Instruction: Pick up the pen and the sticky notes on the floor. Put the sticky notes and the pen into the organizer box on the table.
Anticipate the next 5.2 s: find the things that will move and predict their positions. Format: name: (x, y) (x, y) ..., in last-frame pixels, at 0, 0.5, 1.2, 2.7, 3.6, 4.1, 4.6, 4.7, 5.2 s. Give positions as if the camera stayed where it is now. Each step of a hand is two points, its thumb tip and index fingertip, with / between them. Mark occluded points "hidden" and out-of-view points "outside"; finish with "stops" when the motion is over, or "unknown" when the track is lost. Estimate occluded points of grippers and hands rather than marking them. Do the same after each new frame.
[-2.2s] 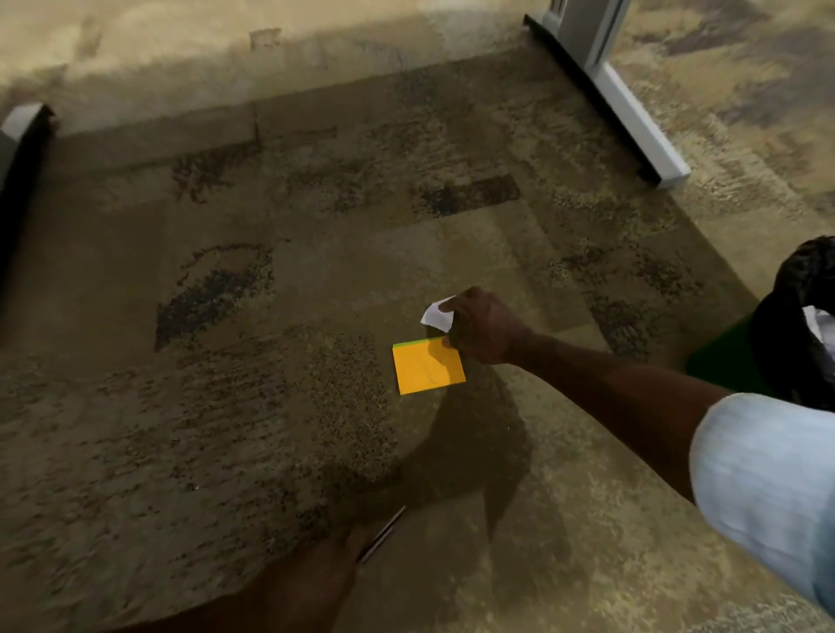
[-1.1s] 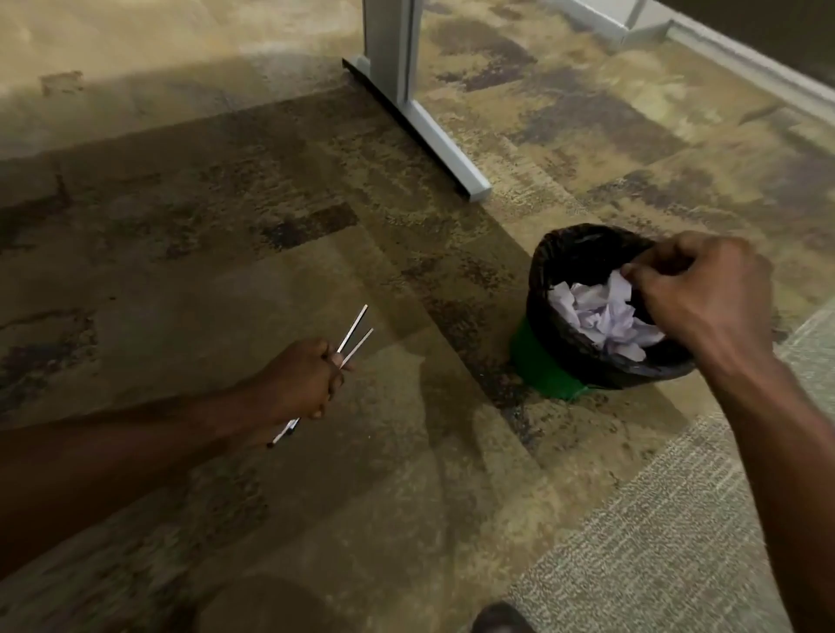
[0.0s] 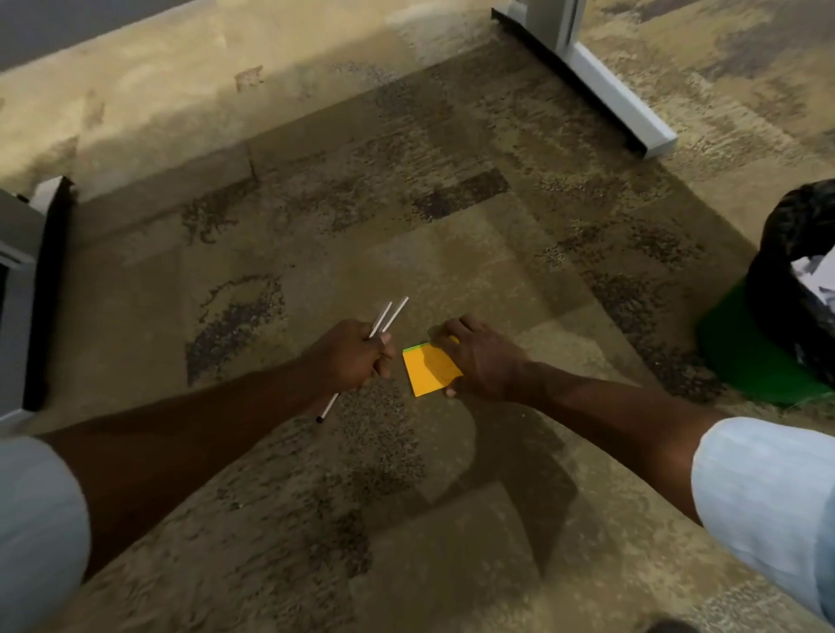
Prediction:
orange and green sticky notes: (431, 368) (446, 373) (616, 397) hidden hidden hidden hidden hidden hidden
bunch of thin black and silver pens: (364, 355) (356, 372) (505, 378) hidden hidden hidden hidden hidden hidden
left hand: (384, 331)/(390, 355) (375, 359)/(382, 373) (566, 387)/(546, 387) unknown
right hand: (447, 396)/(438, 338) (448, 391)/(453, 343) (602, 411)/(612, 410) unknown

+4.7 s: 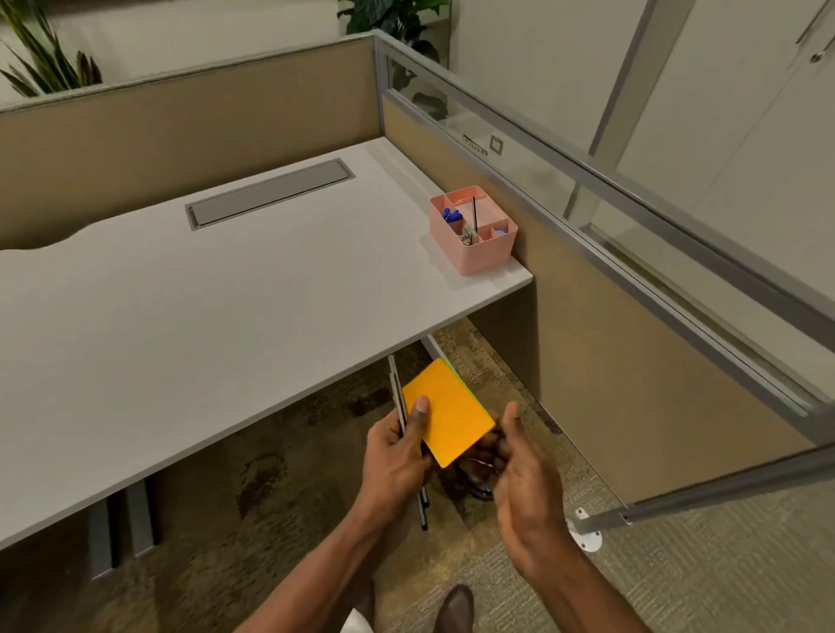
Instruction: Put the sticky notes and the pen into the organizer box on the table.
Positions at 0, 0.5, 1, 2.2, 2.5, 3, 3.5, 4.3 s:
orange and green sticky notes: (447, 412) (438, 329) (397, 291) (461, 166) (460, 178) (458, 195) (464, 186) (464, 186)
bunch of thin black and silver pens: (407, 437) (400, 342) (370, 273) (402, 232) (394, 233) (386, 233) (402, 222) (443, 226)
left hand: (424, 399)/(430, 433) (416, 317)/(434, 335) (386, 269)/(384, 276) (410, 226)/(421, 245) (401, 229)/(411, 246) (393, 227)/(404, 245) (411, 216)/(422, 235) (444, 225)/(446, 243)
right hand: (511, 407)/(477, 416) (489, 339)/(431, 332) (405, 282)/(413, 260) (471, 161)/(469, 152) (467, 171)/(466, 162) (467, 191)/(466, 181) (417, 179)/(424, 179) (448, 216)/(449, 214)

